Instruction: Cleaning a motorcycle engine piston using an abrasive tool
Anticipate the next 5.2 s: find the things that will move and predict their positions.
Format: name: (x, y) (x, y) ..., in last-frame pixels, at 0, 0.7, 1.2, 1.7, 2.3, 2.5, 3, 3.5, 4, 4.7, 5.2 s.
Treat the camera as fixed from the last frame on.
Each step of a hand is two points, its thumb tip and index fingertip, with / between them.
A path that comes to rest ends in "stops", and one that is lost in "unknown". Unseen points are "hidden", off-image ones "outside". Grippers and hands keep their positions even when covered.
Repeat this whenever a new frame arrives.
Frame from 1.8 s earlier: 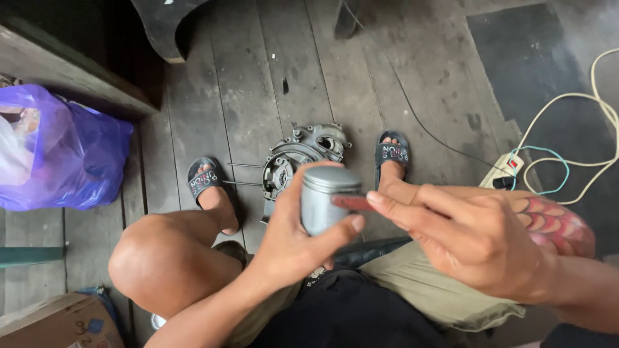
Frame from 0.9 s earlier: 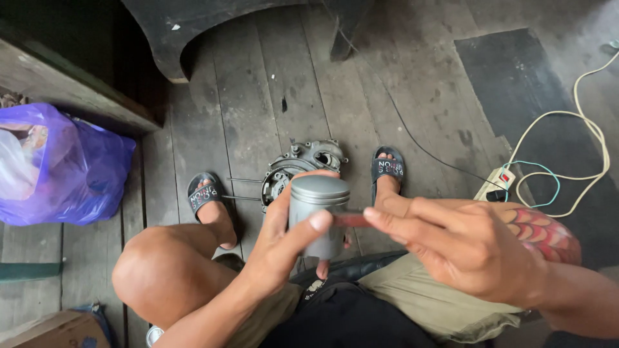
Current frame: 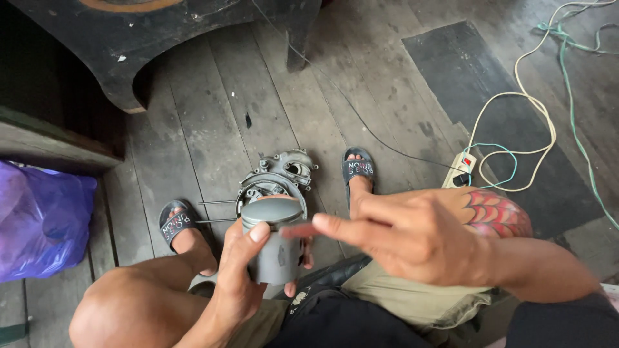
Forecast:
silver engine piston: (275, 242) (268, 241) (276, 241) (297, 228) (279, 233) (271, 243) (302, 237) (277, 243) (273, 253) (276, 241) (278, 244)
red-handled brush: (334, 229) (331, 231) (331, 244) (328, 231) (330, 235) (335, 231) (330, 241) (347, 224) (343, 215) (331, 249) (327, 268)
left hand: (267, 226)/(299, 213) (254, 220)/(299, 228) (270, 224)/(303, 227) (318, 242)/(303, 207) (303, 244)/(294, 208) (289, 248)/(293, 209) (321, 254)/(306, 217) (294, 246)/(299, 213) (252, 225)/(297, 211) (260, 215)/(303, 209) (263, 221)/(303, 209)
right hand: (351, 229)/(321, 222) (353, 229)/(320, 224) (355, 230)/(317, 234) (348, 228)/(310, 225) (358, 226)/(315, 229) (359, 218)/(320, 219) (352, 233)/(315, 235) (369, 212)/(334, 210) (357, 227)/(325, 208) (347, 246)/(312, 241) (348, 261)/(315, 248)

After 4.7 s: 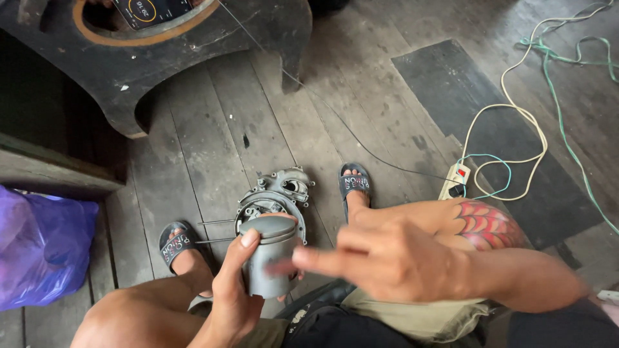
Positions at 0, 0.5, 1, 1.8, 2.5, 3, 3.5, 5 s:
silver engine piston: (270, 256) (272, 259) (269, 253) (270, 252) (275, 251) (283, 246) (270, 237) (295, 249)
red-handled brush: (322, 262) (318, 281) (322, 243) (328, 226) (320, 276) (328, 233) (327, 231) (325, 256)
left hand: (254, 232)/(296, 224) (256, 237)/(296, 225) (252, 228)/(292, 223) (253, 224)/(295, 220) (263, 229)/(299, 224) (312, 260)/(295, 218) (300, 244)/(280, 204) (321, 280)/(309, 223)
right hand: (338, 259)/(303, 255) (339, 273)/(306, 261) (343, 243)/(305, 240) (343, 232)/(307, 226) (342, 263)/(304, 260) (345, 229)/(310, 225) (347, 229)/(311, 222) (341, 251)/(307, 251)

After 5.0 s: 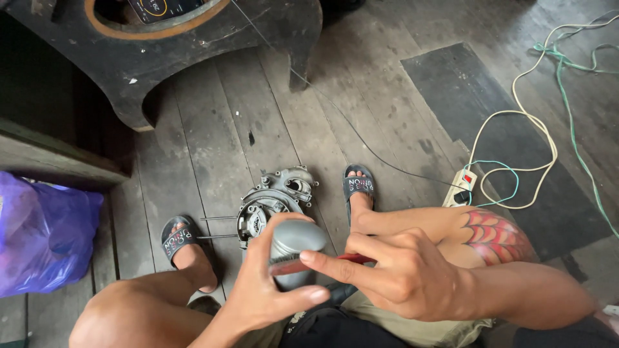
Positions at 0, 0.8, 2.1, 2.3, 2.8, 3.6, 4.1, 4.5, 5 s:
silver engine piston: (297, 253) (282, 245) (281, 268) (286, 266) (281, 258) (288, 266) (289, 269) (290, 266) (302, 265)
red-handled brush: (327, 262) (336, 253) (338, 233) (340, 251) (335, 274) (335, 273) (341, 240) (340, 272) (339, 252)
left hand: (323, 287)/(312, 227) (311, 261)/(284, 212) (307, 266)/(291, 230) (315, 270)/(297, 234) (322, 273)/(292, 229) (317, 273)/(300, 235) (315, 272)/(300, 236) (323, 270)/(302, 237) (315, 282)/(309, 235)
right hand: (343, 257)/(309, 256) (352, 246)/(318, 242) (349, 239)/(325, 217) (348, 258)/(331, 239) (336, 278)/(360, 269) (335, 274)/(348, 266) (342, 248)/(358, 242) (341, 274)/(357, 266) (336, 263)/(357, 254)

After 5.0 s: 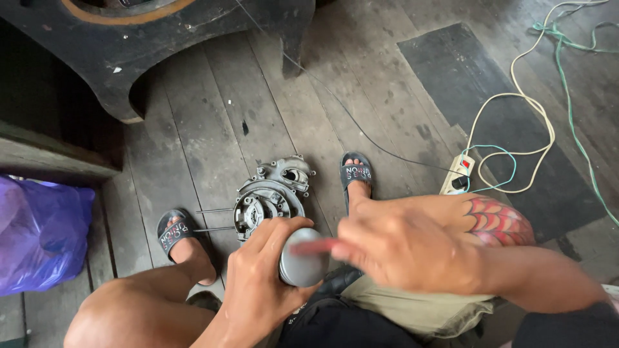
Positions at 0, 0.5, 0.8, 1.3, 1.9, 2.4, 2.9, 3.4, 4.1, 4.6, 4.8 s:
silver engine piston: (303, 258) (304, 256) (305, 256) (307, 254) (305, 254) (294, 251) (283, 241) (291, 256) (287, 252) (302, 247) (294, 241)
red-handled brush: (340, 245) (343, 240) (342, 242) (339, 277) (336, 266) (347, 248) (349, 244) (340, 235) (337, 236) (345, 226) (350, 222)
left hand: (316, 274)/(308, 228) (317, 282)/(307, 224) (316, 282)/(310, 227) (333, 277)/(310, 227) (326, 274)/(309, 227) (317, 271)/(301, 223) (319, 261)/(298, 218) (268, 222)/(304, 211) (265, 214)/(297, 209) (284, 232)/(306, 196) (308, 261)/(296, 191)
right hand: (338, 256)/(359, 246) (341, 255)/(347, 233) (340, 258)/(360, 245) (338, 281)/(364, 269) (337, 268)/(364, 257) (343, 253)/(351, 238) (346, 255)/(340, 238) (349, 251)/(328, 225) (357, 243)/(321, 239) (364, 231)/(331, 226) (371, 225)/(339, 217)

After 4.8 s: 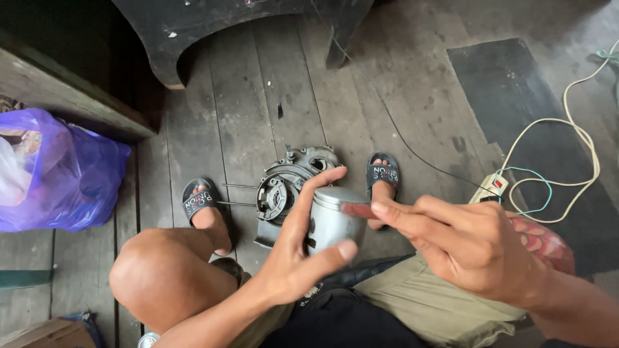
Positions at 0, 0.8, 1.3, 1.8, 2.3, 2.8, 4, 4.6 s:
red-handled brush: (394, 214) (376, 225) (377, 244) (388, 216) (388, 224) (381, 252) (387, 229) (392, 214)
left hand: (350, 243)/(344, 174) (372, 260)/(354, 195) (374, 259)/(342, 177) (369, 254)/(337, 174) (367, 259)/(343, 179) (318, 216)/(336, 179) (365, 252)/(345, 189) (363, 251)/(340, 178)
right hand: (413, 221)/(385, 206) (385, 234)/(357, 221) (395, 243)/(366, 226) (400, 228)/(373, 211) (402, 234)/(371, 218) (395, 256)/(366, 249) (399, 235)/(372, 218) (404, 220)/(373, 204)

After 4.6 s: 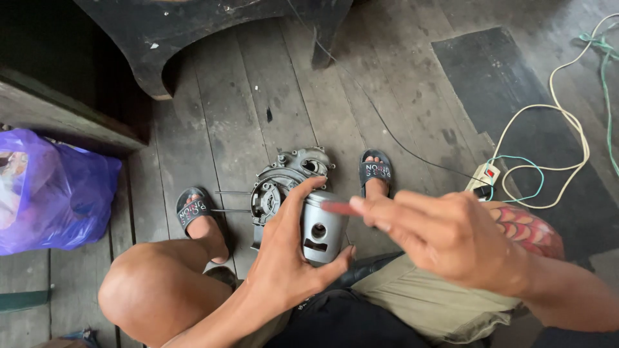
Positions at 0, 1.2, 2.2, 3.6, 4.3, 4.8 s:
left hand: (351, 252)/(322, 180) (332, 244)/(297, 173) (343, 248)/(319, 178) (338, 243)/(317, 176) stops
right hand: (388, 218)/(355, 204) (382, 228)/(349, 209) (376, 226)/(348, 205) (381, 222)/(354, 195) (382, 226)/(352, 203) (388, 217)/(359, 191)

